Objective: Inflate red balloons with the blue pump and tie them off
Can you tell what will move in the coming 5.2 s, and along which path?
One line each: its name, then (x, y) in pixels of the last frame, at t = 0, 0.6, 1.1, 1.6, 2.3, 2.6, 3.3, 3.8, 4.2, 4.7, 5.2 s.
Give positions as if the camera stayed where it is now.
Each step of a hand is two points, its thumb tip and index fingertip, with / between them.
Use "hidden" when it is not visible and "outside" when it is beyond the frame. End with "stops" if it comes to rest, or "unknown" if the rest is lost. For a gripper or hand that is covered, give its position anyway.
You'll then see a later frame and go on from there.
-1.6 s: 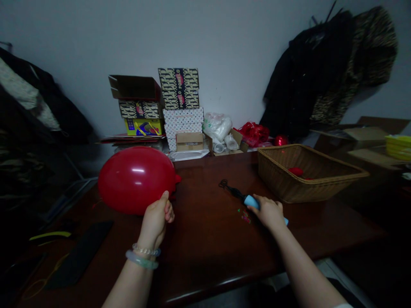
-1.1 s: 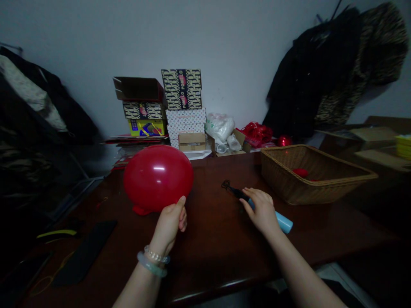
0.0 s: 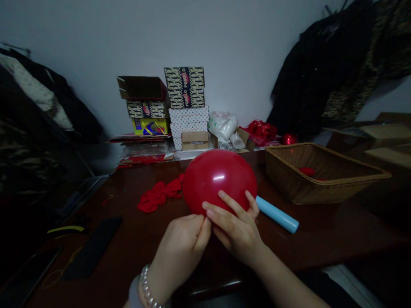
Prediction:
inflated red balloon: (220, 183) (205, 188) (212, 206) outside (292, 270) (294, 273) (208, 254) (211, 255) (259, 298) (279, 279) (288, 276)
small rubber band: hidden hidden hidden hidden hidden hidden hidden hidden (263, 186) (274, 208) (266, 211)
left hand: (209, 221)/(207, 241) (181, 203)/(172, 227) (189, 232)/(172, 259) (264, 294)/outside (262, 211)/(249, 215) (259, 210)/(250, 208) (194, 207)/(193, 206) (195, 215)/(190, 206) (213, 235)/(215, 224) (257, 237)/(252, 234) (266, 224)/(264, 225)
right hand: (216, 221)/(207, 213) (262, 186)/(268, 165) (265, 218)/(261, 178) outside/(259, 250) (274, 244)/(268, 209) (289, 245)/(281, 199) (273, 213)/(269, 211) (262, 210)/(261, 216) (269, 189)/(264, 191) (284, 208)/(274, 214) (274, 210)/(267, 213)

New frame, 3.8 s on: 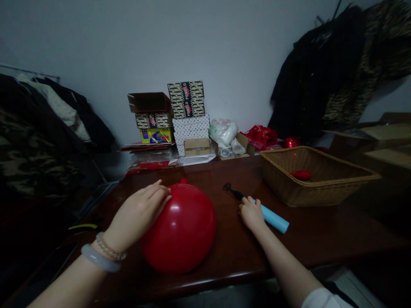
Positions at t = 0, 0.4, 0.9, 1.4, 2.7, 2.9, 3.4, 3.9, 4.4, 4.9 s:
inflated red balloon: (179, 228) (199, 250) (212, 238) (219, 237) (220, 235) (220, 235) (221, 234) (223, 237) stops
small rubber band: hidden (228, 184) (217, 196) (215, 198) (216, 199) (218, 200) (221, 200) (216, 196) (219, 196) (221, 197)
left hand: (168, 201)/(169, 198) (176, 212)/(181, 208) (201, 213)/(203, 213) (213, 207)/(213, 208) (213, 209)/(214, 211) (213, 208)/(213, 210) (213, 208)/(213, 211) (217, 215)/(218, 216) stops
right hand: (241, 208)/(240, 212) (231, 186)/(230, 188) (221, 195)/(218, 200) (218, 198)/(216, 200) (219, 198)/(221, 204) (223, 196)/(223, 201) (233, 191)/(229, 196) (222, 198)/(228, 190) (218, 202)/(210, 198) (219, 203)/(209, 195)

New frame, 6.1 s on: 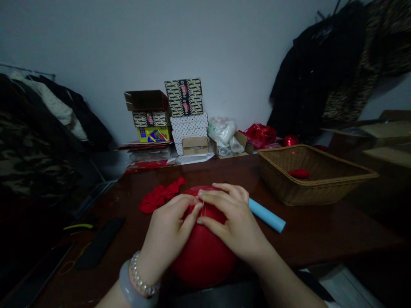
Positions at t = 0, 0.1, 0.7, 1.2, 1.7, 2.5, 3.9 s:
inflated red balloon: (204, 240) (204, 240) (202, 240) (201, 239) (199, 239) (195, 255) (198, 254)
small rubber band: (203, 209) (203, 210) hidden hidden hidden (195, 204) hidden
left hand: (199, 208)/(201, 210) (199, 208)/(202, 210) (197, 211)/(203, 209) (195, 213)/(196, 214) (192, 207)/(205, 204) (181, 204)/(180, 211) (203, 209)/(210, 201)
right hand: (202, 219)/(199, 197) (200, 219)/(196, 199) (203, 210)/(194, 206) (202, 211)/(197, 212) (206, 214)/(199, 218) (209, 201)/(205, 203) (207, 208)/(204, 212)

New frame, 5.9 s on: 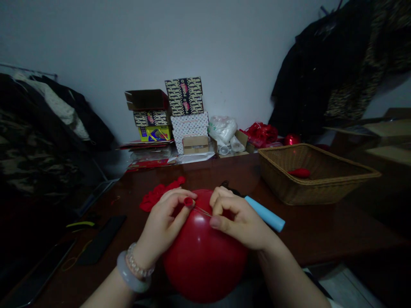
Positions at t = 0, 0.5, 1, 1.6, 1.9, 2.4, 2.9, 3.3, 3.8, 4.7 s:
inflated red balloon: (204, 246) (209, 238) (204, 234) (204, 240) (204, 242) (204, 241) (202, 243) (198, 243) (199, 236) (198, 237)
small rubber band: (203, 210) (210, 202) (200, 210) hidden hidden hidden (191, 209) (185, 208) hidden hidden
left hand: (188, 205)/(193, 204) (200, 219)/(207, 219) (187, 209)/(193, 204) (192, 212)/(192, 210) (190, 217)/(192, 214) (194, 213)/(195, 215) (181, 206)/(182, 212) (178, 205)/(178, 211) (191, 214)/(194, 212) (182, 213)/(185, 209)
right hand: (210, 220)/(218, 228) (214, 198)/(205, 186) (196, 223)/(195, 199) (198, 213)/(197, 214) (202, 214)/(204, 216) (203, 215)/(202, 217) (198, 219)/(198, 221) (198, 215)/(197, 217) (198, 213)/(196, 215) (193, 221)/(192, 208)

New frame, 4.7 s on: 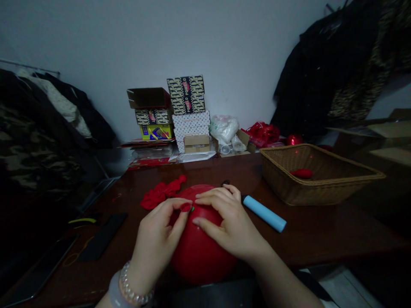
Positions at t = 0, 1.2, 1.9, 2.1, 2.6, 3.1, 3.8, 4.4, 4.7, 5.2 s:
inflated red balloon: (202, 236) (183, 205) (225, 185) (254, 186) (291, 180) (323, 141) (320, 134) (319, 141) (334, 139) (303, 163)
left hand: (186, 212)/(189, 208) (138, 211)/(139, 208) (154, 207)/(156, 203) (198, 205)/(200, 199) (249, 201)/(263, 181) (342, 176)/(383, 117) (341, 152)/(365, 110) (328, 155)/(325, 116) (322, 159)/(316, 122) (312, 174)/(306, 140)
right hand: (197, 220)/(196, 206) (200, 238)/(202, 181) (233, 240)/(278, 191) (288, 245)/(364, 220) (367, 245)/outside (401, 177)/outside (363, 152)/outside (380, 143)/outside (377, 148)/outside (347, 166)/(376, 142)

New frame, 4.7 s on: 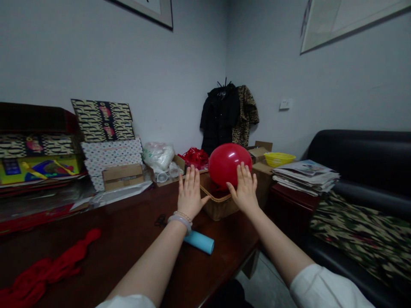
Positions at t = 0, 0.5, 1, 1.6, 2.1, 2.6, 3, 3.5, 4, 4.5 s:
inflated red balloon: (230, 166) (219, 185) stops
blue hand pump: (191, 238) (191, 238) (191, 238) (191, 238) (191, 238) (191, 238) (191, 238) (191, 238) (191, 238) (201, 243)
left hand: (209, 193)/(198, 169) (205, 206)/(195, 182) (184, 223)/(173, 198) outside/(57, 281) outside (40, 294)/(51, 281) outside outside outside outside
right hand: (230, 182)/(240, 165) (222, 195)/(229, 178) (202, 212)/(207, 194) outside/(102, 271) outside outside outside outside outside (131, 266)/(140, 246)

